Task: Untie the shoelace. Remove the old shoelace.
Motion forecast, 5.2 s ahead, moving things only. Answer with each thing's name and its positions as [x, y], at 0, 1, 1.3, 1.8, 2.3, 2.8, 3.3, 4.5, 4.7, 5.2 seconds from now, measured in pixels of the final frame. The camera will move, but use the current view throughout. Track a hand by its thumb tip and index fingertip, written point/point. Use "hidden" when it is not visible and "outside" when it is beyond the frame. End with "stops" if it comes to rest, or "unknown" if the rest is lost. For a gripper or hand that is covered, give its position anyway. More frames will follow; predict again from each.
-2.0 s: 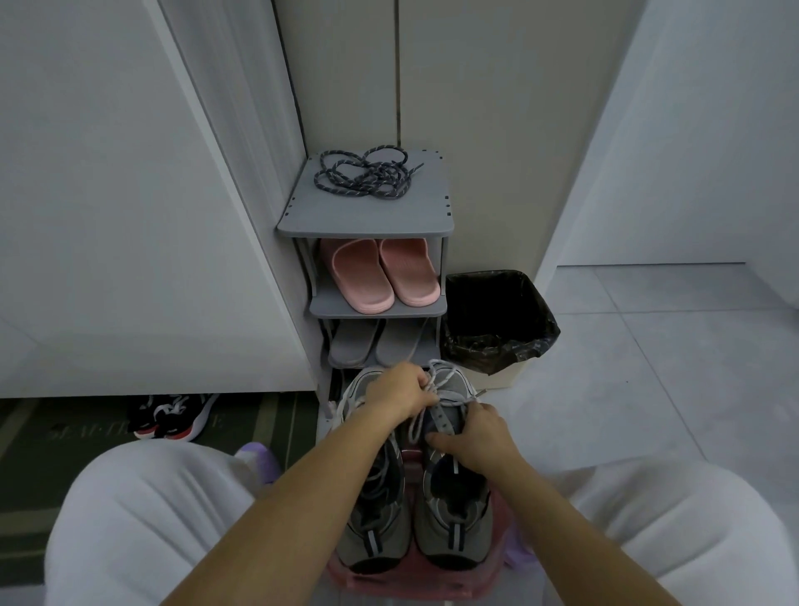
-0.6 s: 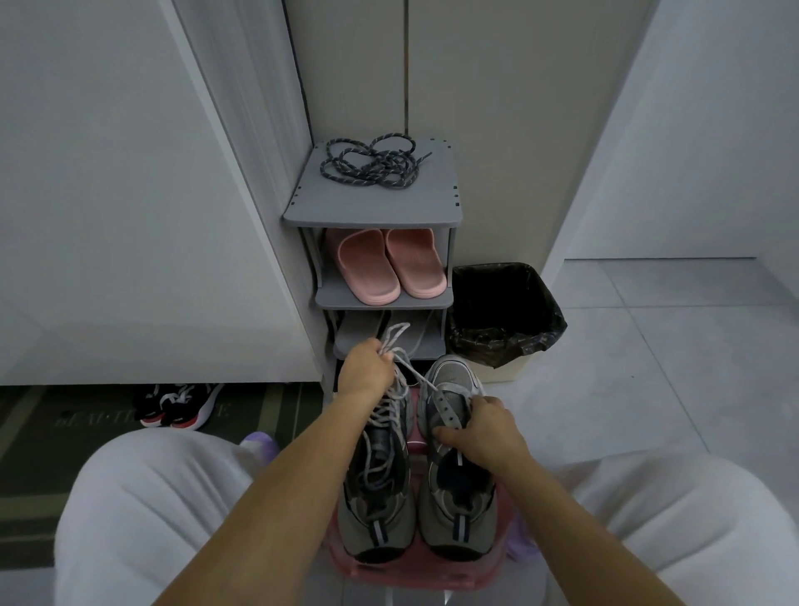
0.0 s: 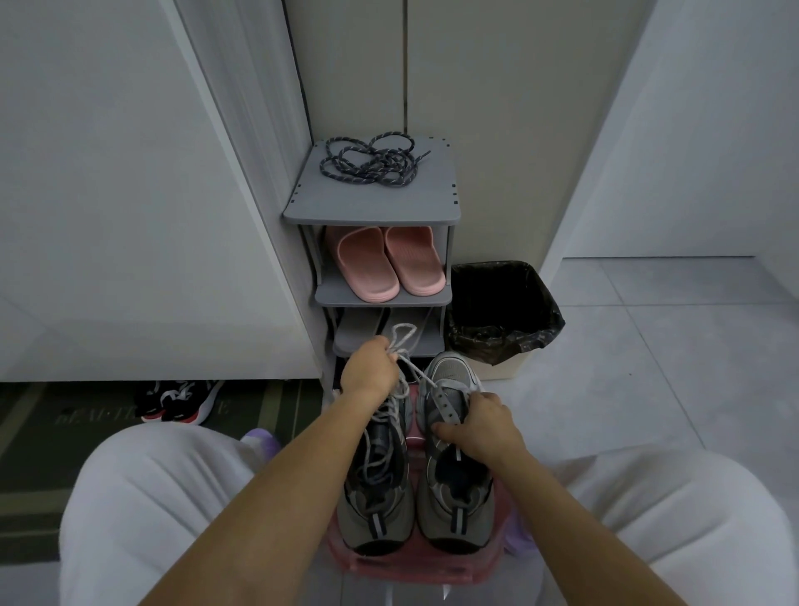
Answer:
light gray shoelace: [401, 349] [433, 356] [403, 337] [401, 222] [367, 192] [443, 235] [514, 227] [467, 332] stops
left hand: [391, 351]/[387, 360] [423, 360]/[418, 368] [402, 333]/[399, 340] [392, 229]/[390, 236] [350, 221]/[343, 227] [431, 264]/[434, 274] [437, 280]/[428, 289] [387, 405]/[381, 385] [378, 420]/[375, 392] [372, 426]/[374, 395]
right hand: [433, 423]/[464, 404] [435, 425]/[464, 403] [434, 425]/[465, 404] [387, 316]/[397, 280] [456, 300]/[453, 299] [409, 260]/[423, 263] [507, 216]/[516, 223] [404, 400]/[405, 418] [394, 412]/[409, 428] [398, 403]/[408, 419]

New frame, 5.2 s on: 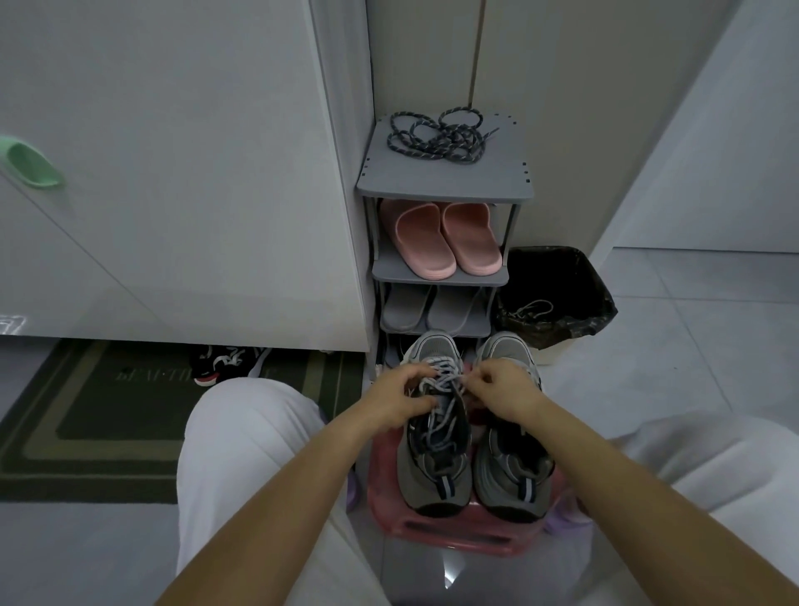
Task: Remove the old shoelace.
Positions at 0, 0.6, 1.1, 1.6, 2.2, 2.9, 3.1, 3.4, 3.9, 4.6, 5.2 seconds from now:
light gray shoelace: [442, 389] [446, 383] [447, 381] [451, 375] [450, 373] [452, 370] [451, 370] [441, 374] [442, 373] [432, 376] [433, 375]
left hand: [436, 398]/[435, 369] [433, 398]/[435, 369] [435, 398]/[435, 369] [434, 396]/[435, 369] [434, 396]/[435, 369] [433, 396]/[434, 369] [438, 399]/[430, 366] [423, 384]/[420, 386] [428, 369]/[420, 376] [404, 361]/[396, 376] [426, 382]/[422, 395]
right hand: [462, 377]/[471, 393] [477, 373]/[477, 387] [464, 376]/[469, 386] [475, 377]/[477, 386] [464, 383]/[470, 391] [483, 365]/[478, 377] [473, 368]/[474, 385] [453, 413]/[462, 392] [458, 413]/[464, 397] stops

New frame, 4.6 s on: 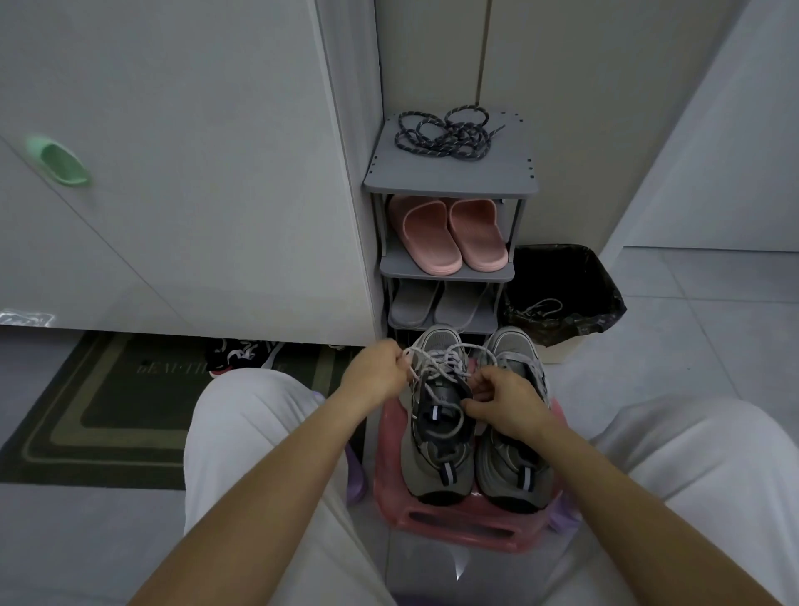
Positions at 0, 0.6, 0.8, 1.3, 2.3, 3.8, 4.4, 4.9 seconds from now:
left hand: [408, 353]/[400, 368] [429, 373]/[425, 386] [394, 355]/[401, 366] [409, 357]/[401, 374] [408, 357]/[409, 374] [401, 388]/[396, 395] [437, 373]/[433, 366] [438, 371]/[427, 375]
right hand: [462, 403]/[467, 389] [463, 403]/[469, 390] [463, 403]/[469, 391] [464, 402]/[469, 390] [464, 404]/[471, 392] [459, 405]/[468, 361] [461, 373]/[467, 383] [460, 365]/[474, 382]

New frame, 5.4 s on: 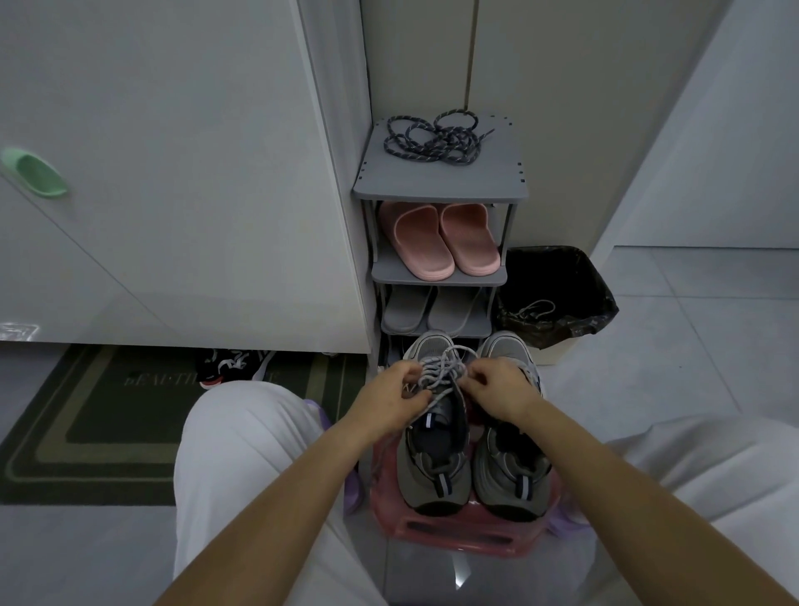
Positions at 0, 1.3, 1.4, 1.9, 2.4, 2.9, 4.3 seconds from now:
left hand: [432, 389]/[423, 360] [429, 390]/[420, 367] [428, 389]/[420, 368] [426, 390]/[417, 369] [424, 389]/[417, 370] [425, 390]/[417, 371] [419, 381]/[419, 376]
right hand: [460, 376]/[476, 391] [469, 368]/[474, 382] [486, 357]/[481, 369] [475, 358]/[473, 375] [458, 377]/[470, 391] [467, 374]/[474, 386] [445, 408]/[455, 387]

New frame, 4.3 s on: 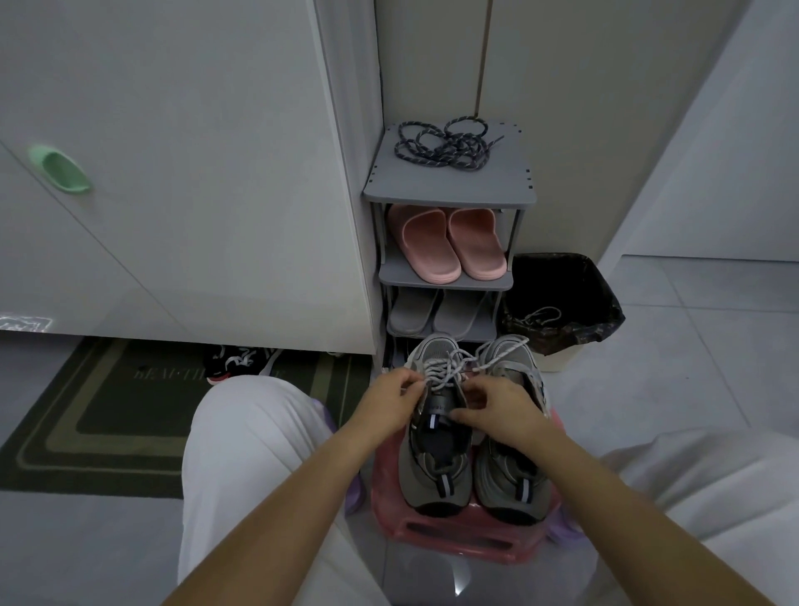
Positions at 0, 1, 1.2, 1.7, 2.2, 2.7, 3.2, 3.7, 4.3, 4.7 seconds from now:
left hand: [423, 381]/[423, 377] [405, 363]/[406, 372] [427, 376]/[417, 387] [425, 376]/[414, 391] [421, 373]/[413, 389] [393, 350]/[384, 355] [414, 373]/[416, 376] [421, 376]/[425, 372] [416, 379]/[422, 370] [383, 364]/[389, 363]

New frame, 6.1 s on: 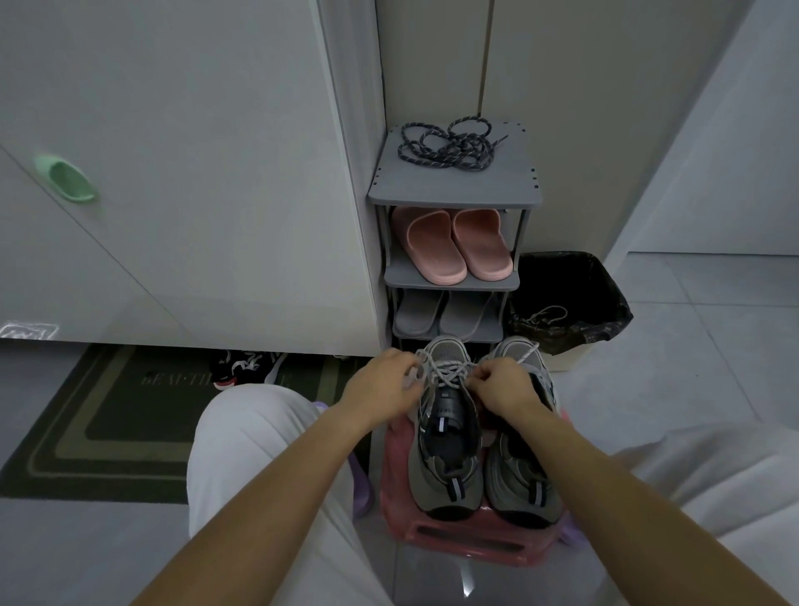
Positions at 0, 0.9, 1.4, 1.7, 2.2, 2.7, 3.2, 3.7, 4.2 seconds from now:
light gray shoelace: [447, 370] [457, 371] [458, 371] [457, 372] [459, 372] [461, 369] stops
left hand: [422, 377]/[421, 359] [453, 401]/[446, 389] [454, 405]/[442, 369] stops
right hand: [470, 377]/[474, 387] [476, 375]/[480, 382] [478, 370]/[481, 377] [467, 372]/[485, 387] [475, 370]/[489, 387] [478, 370]/[484, 383] [479, 370]/[481, 381] [495, 359]/[488, 371] [505, 356]/[494, 365]

